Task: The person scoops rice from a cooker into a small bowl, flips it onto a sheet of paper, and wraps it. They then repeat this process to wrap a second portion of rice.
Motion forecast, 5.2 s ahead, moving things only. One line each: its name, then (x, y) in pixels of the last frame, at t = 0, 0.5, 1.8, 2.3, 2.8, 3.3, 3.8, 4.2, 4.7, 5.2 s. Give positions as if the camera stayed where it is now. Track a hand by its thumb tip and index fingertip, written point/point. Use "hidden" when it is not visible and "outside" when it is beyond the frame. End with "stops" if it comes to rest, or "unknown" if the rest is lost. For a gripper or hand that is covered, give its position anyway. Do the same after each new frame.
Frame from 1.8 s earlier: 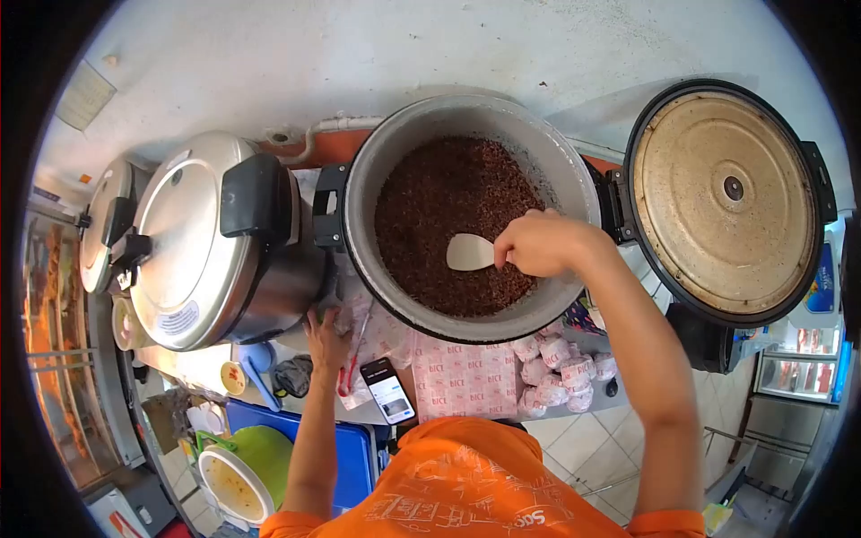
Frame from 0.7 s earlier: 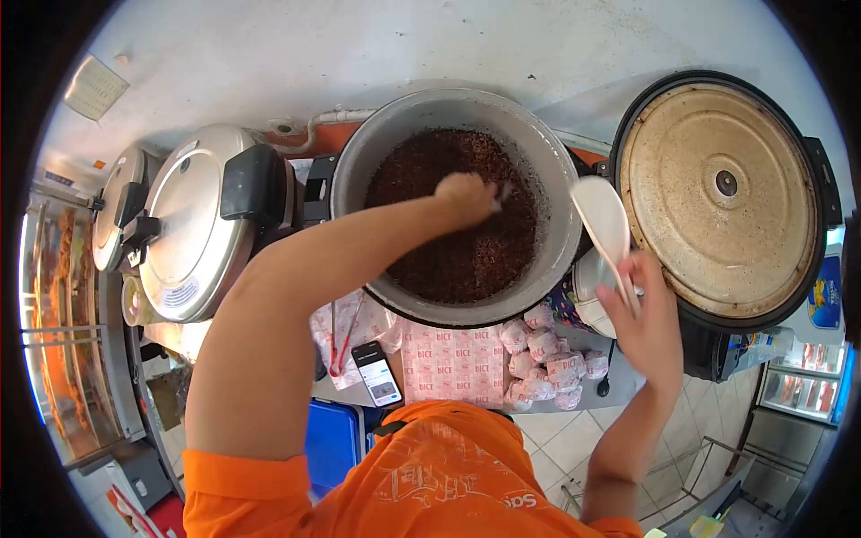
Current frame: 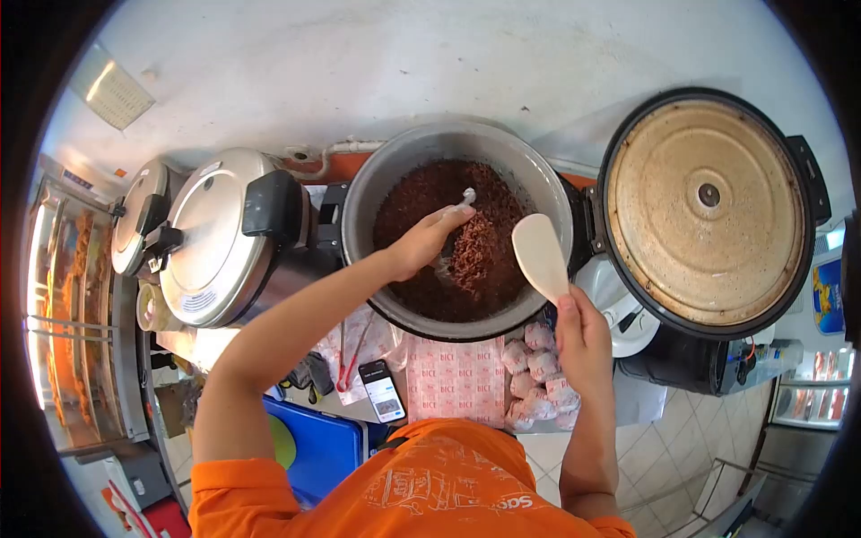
white rice paddle: (545, 265) (472, 229) (470, 232) (467, 239) stops
small green plastic-lined bowl: (460, 245) (448, 215) (383, 207) (467, 387) (453, 368) (455, 373) (377, 339) (365, 335) stops
pink printed rice wrapping paper: (456, 381) (456, 381) (456, 381) (456, 381) (456, 381) (456, 381) (456, 381) (456, 381) (452, 389) (450, 400)
left hand: (465, 210)/(471, 213) (428, 166)/(449, 180) (341, 175)/(380, 181) (422, 375)/(438, 368) (422, 355)/(420, 330) (402, 355)/(394, 335) (394, 384)/(359, 373) (383, 390)/(356, 370) (436, 407)/(418, 379) (429, 418)/(413, 392)
right hand: (561, 301)/(556, 283) (477, 272)/(472, 238) (490, 264)/(481, 242) (483, 381)/(452, 376) (441, 388)/(442, 367) (452, 395)/(440, 368) (373, 362)/(361, 332) (448, 371)/(451, 354) (484, 352)/(484, 342) (476, 369)/(472, 361)

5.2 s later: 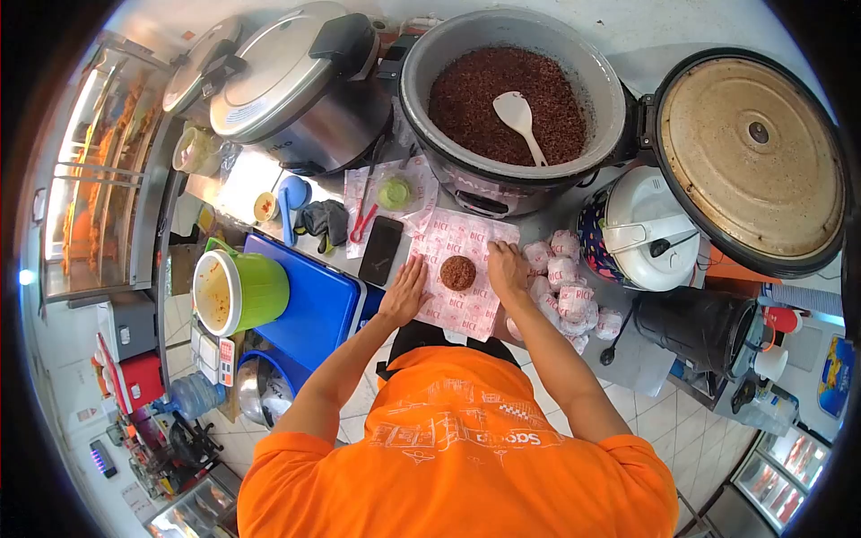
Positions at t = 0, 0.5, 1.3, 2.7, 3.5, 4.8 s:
left hand: (431, 295)/(424, 263) (427, 294)/(435, 268) (445, 242)/(442, 216) (431, 275)/(456, 262) (452, 314)/(466, 282) (435, 263)/(430, 253)
right hand: (495, 256)/(492, 248) (494, 256)/(497, 232) (494, 257)/(500, 231) (498, 272)/(502, 245) (469, 314)/(503, 283) (487, 270)/(492, 267)

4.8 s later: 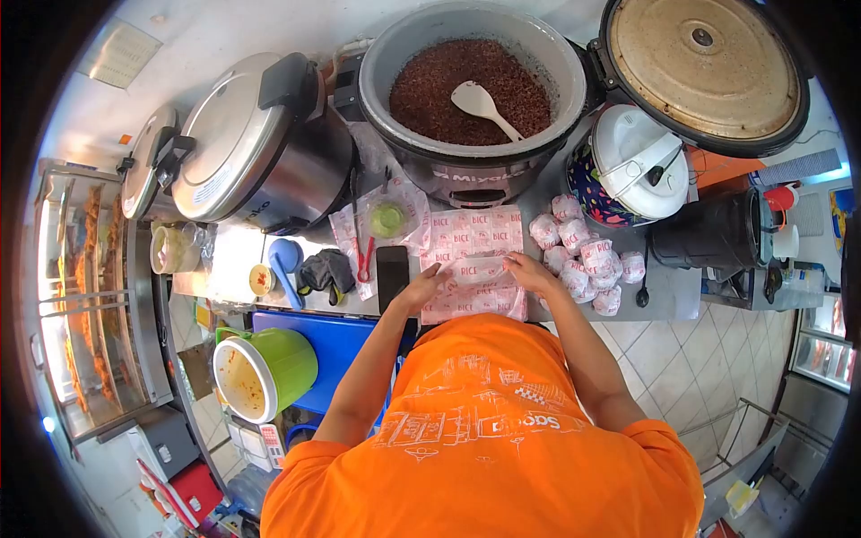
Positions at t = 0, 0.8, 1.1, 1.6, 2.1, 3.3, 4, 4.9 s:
pink printed rice wrapping paper: (476, 273) (478, 274) (479, 269) (476, 266) (474, 264) (531, 285) (639, 306) (630, 301)
left hand: (451, 272)/(440, 265) (464, 290)/(461, 276) (457, 288)/(458, 282) (458, 271)/(454, 265) (450, 242)/(455, 253) (525, 227)/(553, 261) (511, 220)/(530, 238) (409, 212)/(395, 196)
right hand: (503, 260)/(504, 257) (503, 283)/(502, 277) (504, 275)/(500, 275) (499, 267)/(495, 259) (495, 268)/(489, 263) (552, 263)/(534, 258) (653, 286)/(639, 288) (503, 114)/(499, 114)

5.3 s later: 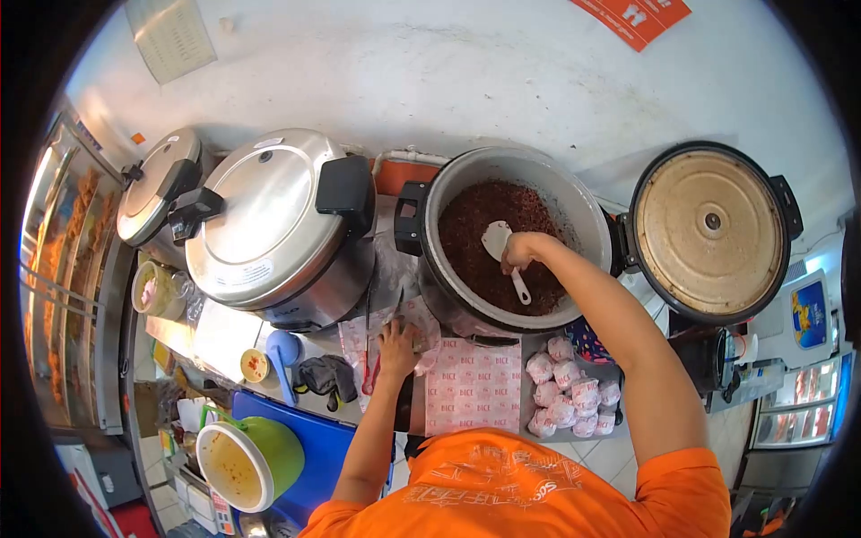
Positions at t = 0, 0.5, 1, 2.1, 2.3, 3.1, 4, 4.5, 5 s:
white rice paddle: (504, 252) (529, 195) (520, 237) (623, 327) (617, 316) (547, 237) (547, 253) (517, 221) (517, 215)
small green plastic-lined bowl: (402, 331) (372, 311) (493, 299) (476, 249) (477, 276) (524, 222) (494, 198) (503, 219) (510, 221)
left hand: (416, 354)/(415, 329) (335, 329)/(348, 300) (494, 335)/(446, 301) (497, 266)/(483, 250) (508, 289)/(488, 280) (530, 187)/(534, 205) (483, 156)/(497, 169) (484, 197)/(491, 191) (499, 192)/(503, 188)
right hand: (510, 270)/(506, 272) (525, 226)/(517, 213) (502, 315)/(500, 276) (630, 368)/(641, 332) (627, 356)/(637, 319) (563, 273)/(558, 249) (567, 281)/(562, 261) (538, 259)/(534, 239) (550, 246)/(538, 232)

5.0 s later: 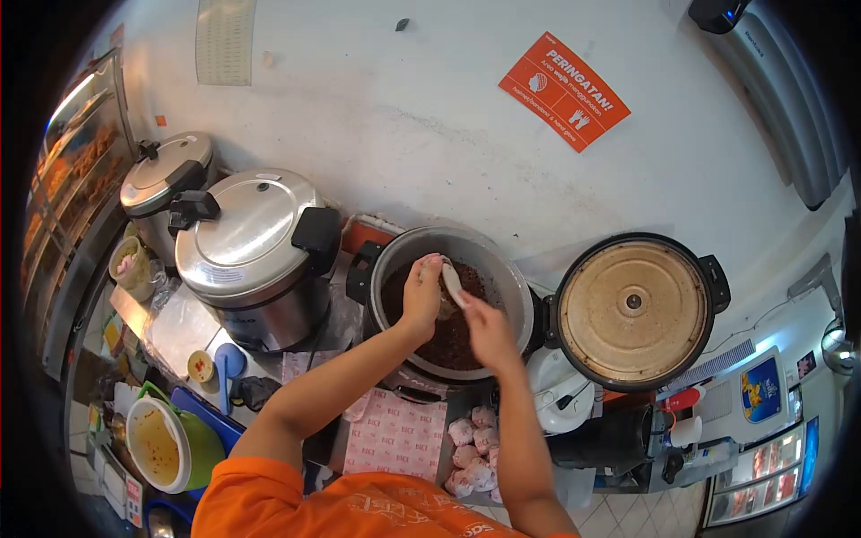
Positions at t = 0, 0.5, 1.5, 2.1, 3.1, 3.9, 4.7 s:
white rice paddle: (455, 286) (461, 318) (461, 329) stops
small green plastic-lined bowl: (444, 288) (414, 282) (396, 439) (398, 442) (334, 379) stops
pink printed rice wrapping paper: (396, 436) (396, 436) (396, 436) (396, 436) (385, 446) (410, 454) (403, 445)
left hand: (434, 258)/(440, 257) (374, 266)/(404, 256) (379, 417)/(381, 405) (376, 421)/(382, 398) (379, 409)/(377, 401) (386, 425)/(389, 421) (380, 436)/(402, 426)
right hand: (468, 306)/(461, 296) (494, 311)/(498, 287) (385, 446)/(396, 426) (389, 460)/(392, 430) (383, 409)/(388, 401) (408, 429)/(401, 414) (428, 445)/(425, 439)

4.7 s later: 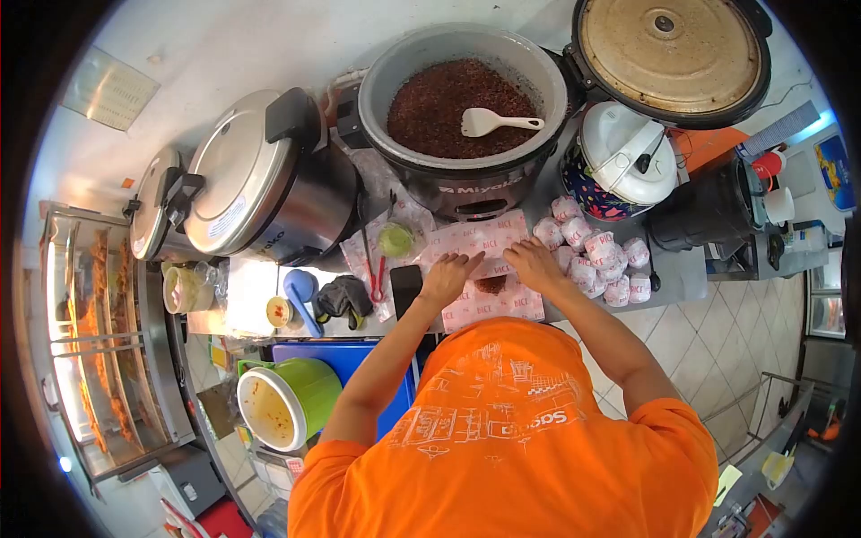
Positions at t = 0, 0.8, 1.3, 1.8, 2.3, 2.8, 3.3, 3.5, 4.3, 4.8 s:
pink printed rice wrapping paper: (490, 273) (498, 279) (500, 284) (486, 274) (492, 272) (489, 270) (491, 268) (478, 269) (517, 258) (566, 255)
left hand: (463, 274)/(480, 252) (498, 309)/(503, 275) (502, 293)/(495, 286) (464, 281)/(460, 284) (474, 284)/(472, 271) (467, 285)/(468, 279) (471, 267)/(466, 263) (455, 254)/(461, 259) (485, 228)/(494, 252) (536, 204)/(556, 208)
right hand: (517, 263)/(511, 258) (528, 278)/(536, 240) (517, 280)/(510, 257) (510, 257)/(515, 261) (514, 275)/(512, 271) (513, 272)/(509, 268) (511, 269)/(507, 262) (500, 275)/(498, 267) (532, 237)/(521, 240) (575, 240)/(562, 228)

